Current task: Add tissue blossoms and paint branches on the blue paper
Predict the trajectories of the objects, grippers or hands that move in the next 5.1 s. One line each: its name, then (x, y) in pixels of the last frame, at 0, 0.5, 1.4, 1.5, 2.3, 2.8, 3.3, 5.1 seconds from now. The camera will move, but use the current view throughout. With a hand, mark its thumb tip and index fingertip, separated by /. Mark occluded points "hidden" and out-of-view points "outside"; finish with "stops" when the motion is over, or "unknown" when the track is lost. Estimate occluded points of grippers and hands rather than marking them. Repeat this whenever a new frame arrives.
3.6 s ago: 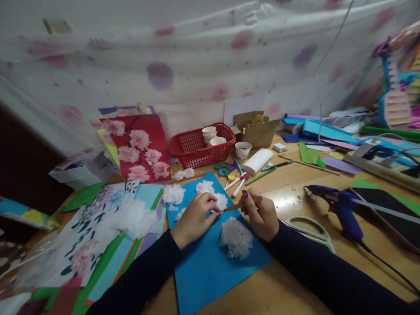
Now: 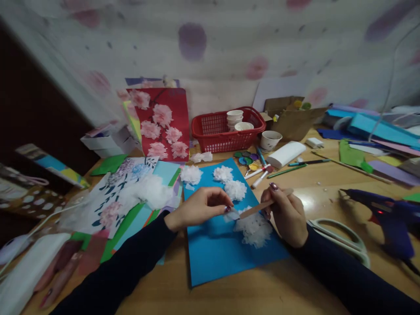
wooden craft stick: (264, 206) (266, 203) (268, 203) (268, 201) (265, 195) (266, 199) (261, 197) hidden
small white tissue piece: (232, 215) (235, 218) (239, 219) (238, 217) (239, 198) (238, 197) hidden hidden
left hand: (230, 210)/(231, 206) (235, 214)/(236, 204) (242, 216)/(242, 203) (242, 213)/(241, 201) (236, 199)/(240, 186) (236, 198)/(241, 186) (231, 216)/(228, 186) (150, 201)/(152, 197)
right hand: (270, 184)/(265, 202) (274, 182)/(268, 200) (275, 181)/(270, 198) (275, 180)/(269, 197) (274, 181)/(266, 196) (268, 190)/(261, 200) (261, 187)/(257, 196) unknown

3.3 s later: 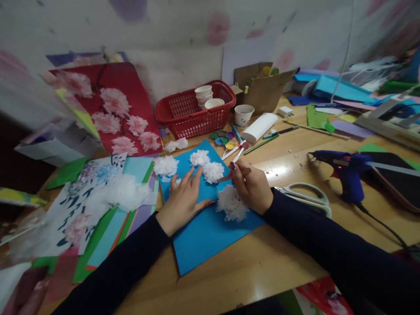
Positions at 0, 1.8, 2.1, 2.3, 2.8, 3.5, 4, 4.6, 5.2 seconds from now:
wooden craft stick: (234, 176) hidden hidden (243, 176) (241, 180) (237, 187) (238, 185) (245, 177) (241, 180)
small white tissue piece: hidden (126, 192) (130, 196) (162, 200) (213, 201) (215, 209) (215, 210) (217, 203) (215, 205)
left hand: (211, 200)/(204, 171) (121, 204)/(124, 200) (126, 197)/(125, 197) (158, 201)/(155, 195) (208, 198)/(216, 194) (211, 205)/(219, 191) (213, 204)/(219, 190) (216, 207)/(217, 188) (214, 197)/(217, 186)

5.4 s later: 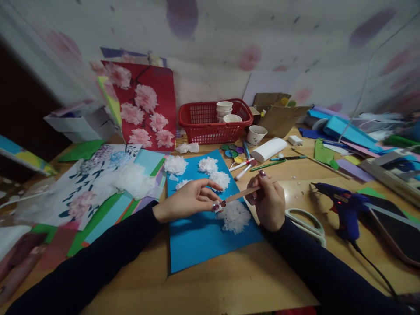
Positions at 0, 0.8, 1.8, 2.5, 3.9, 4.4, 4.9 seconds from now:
wooden craft stick: (249, 191) (252, 182) (240, 185) (257, 189) hidden (256, 191) (246, 199)
blue paper with white tissue blossoms: (208, 213) (208, 213) (210, 209) (200, 210) stops
small white tissue piece: (219, 207) (225, 185) hidden hidden hidden hidden hidden
small white tissue piece: hidden hidden hidden hidden (145, 182) (192, 196) (217, 209)
left hand: (219, 208)/(220, 192) (220, 190)/(229, 175) (216, 199)/(211, 175) (205, 207)/(211, 185) (142, 181)/(142, 180) (189, 191)/(185, 183) (217, 209)/(223, 195)
right hand: (259, 171)/(256, 188) (261, 168)/(251, 181) (242, 174)/(237, 183) (264, 177)/(254, 191) unknown

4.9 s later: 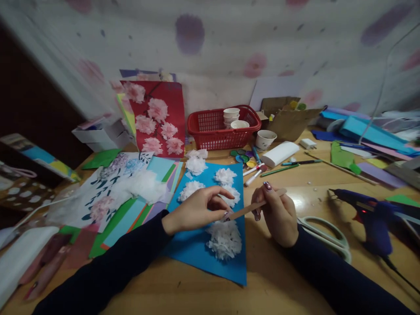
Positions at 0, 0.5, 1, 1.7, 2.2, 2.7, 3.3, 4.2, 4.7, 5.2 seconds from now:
wooden craft stick: (257, 206) (265, 194) (258, 202) (261, 199) (266, 199) (264, 197) (257, 202) (263, 197) (261, 198) (260, 201)
small white tissue piece: (227, 215) (227, 212) (228, 213) (227, 212) (220, 201) (232, 204) hidden hidden hidden hidden
small white tissue piece: hidden hidden hidden hidden hidden hidden hidden hidden (152, 191) (173, 194)
left hand: (227, 216)/(233, 201) (227, 219)/(229, 197) (228, 214)/(230, 195) (228, 215)/(229, 193) (223, 205)/(220, 183) (227, 206)/(236, 187) (222, 201)/(232, 184) (208, 218)/(210, 187) (143, 192)/(150, 189) (170, 196)/(169, 194)
right hand: (266, 184)/(259, 203) (275, 173)/(271, 191) (266, 181)/(262, 198) (272, 178)/(268, 195) (273, 177)/(264, 197) (272, 180)/(263, 197) (258, 191)/(256, 206) (270, 184)/(259, 200) (267, 185)/(258, 205) (267, 185)/(257, 202)

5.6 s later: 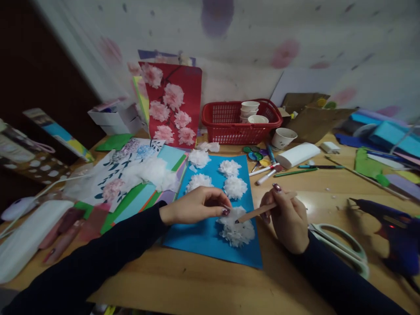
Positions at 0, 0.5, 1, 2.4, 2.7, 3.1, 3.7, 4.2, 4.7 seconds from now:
wooden craft stick: (265, 208) (266, 211) (264, 209) (267, 207) (287, 194) (269, 196) (278, 200) (269, 198) (266, 191)
small white tissue piece: (229, 216) (231, 219) (233, 222) (230, 222) (222, 202) (226, 196) (238, 195) hidden hidden
left hand: (227, 212)/(230, 211) (232, 211)/(239, 215) (233, 215)/(243, 217) (237, 227)/(245, 209) (230, 205)/(232, 195) (230, 195)/(225, 190) (238, 196)/(236, 198) (232, 195)/(236, 185) (217, 192)/(230, 176)
right hand: (274, 186)/(269, 207) (274, 186)/(271, 207) (270, 188)/(266, 209) (278, 185)/(271, 206) (302, 177)/(287, 195) (284, 181)/(268, 194) (288, 184)/(274, 199) (273, 187)/(267, 199) (277, 178)/(266, 188)

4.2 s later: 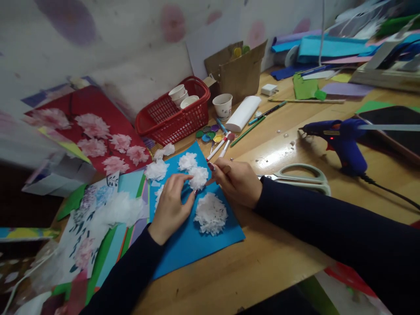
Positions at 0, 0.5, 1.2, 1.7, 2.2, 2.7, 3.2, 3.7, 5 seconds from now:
wooden craft stick: (215, 179) (216, 171) (219, 176) (216, 178) (213, 181) (210, 183) (217, 185) (207, 189) (195, 200)
small white tissue piece: hidden hidden hidden (136, 208) (134, 205) (190, 194) (198, 187) hidden hidden
left hand: (194, 190)/(194, 179) (182, 195)/(186, 172) (95, 187)/(110, 179) (133, 213)/(136, 208) (130, 202)/(130, 200) (190, 196)/(192, 188) (196, 186)/(198, 175) (199, 202)/(190, 166) (199, 204)/(187, 168)
right hand: (211, 167)/(216, 180) (216, 154)/(216, 167) (219, 160)/(221, 177) unknown

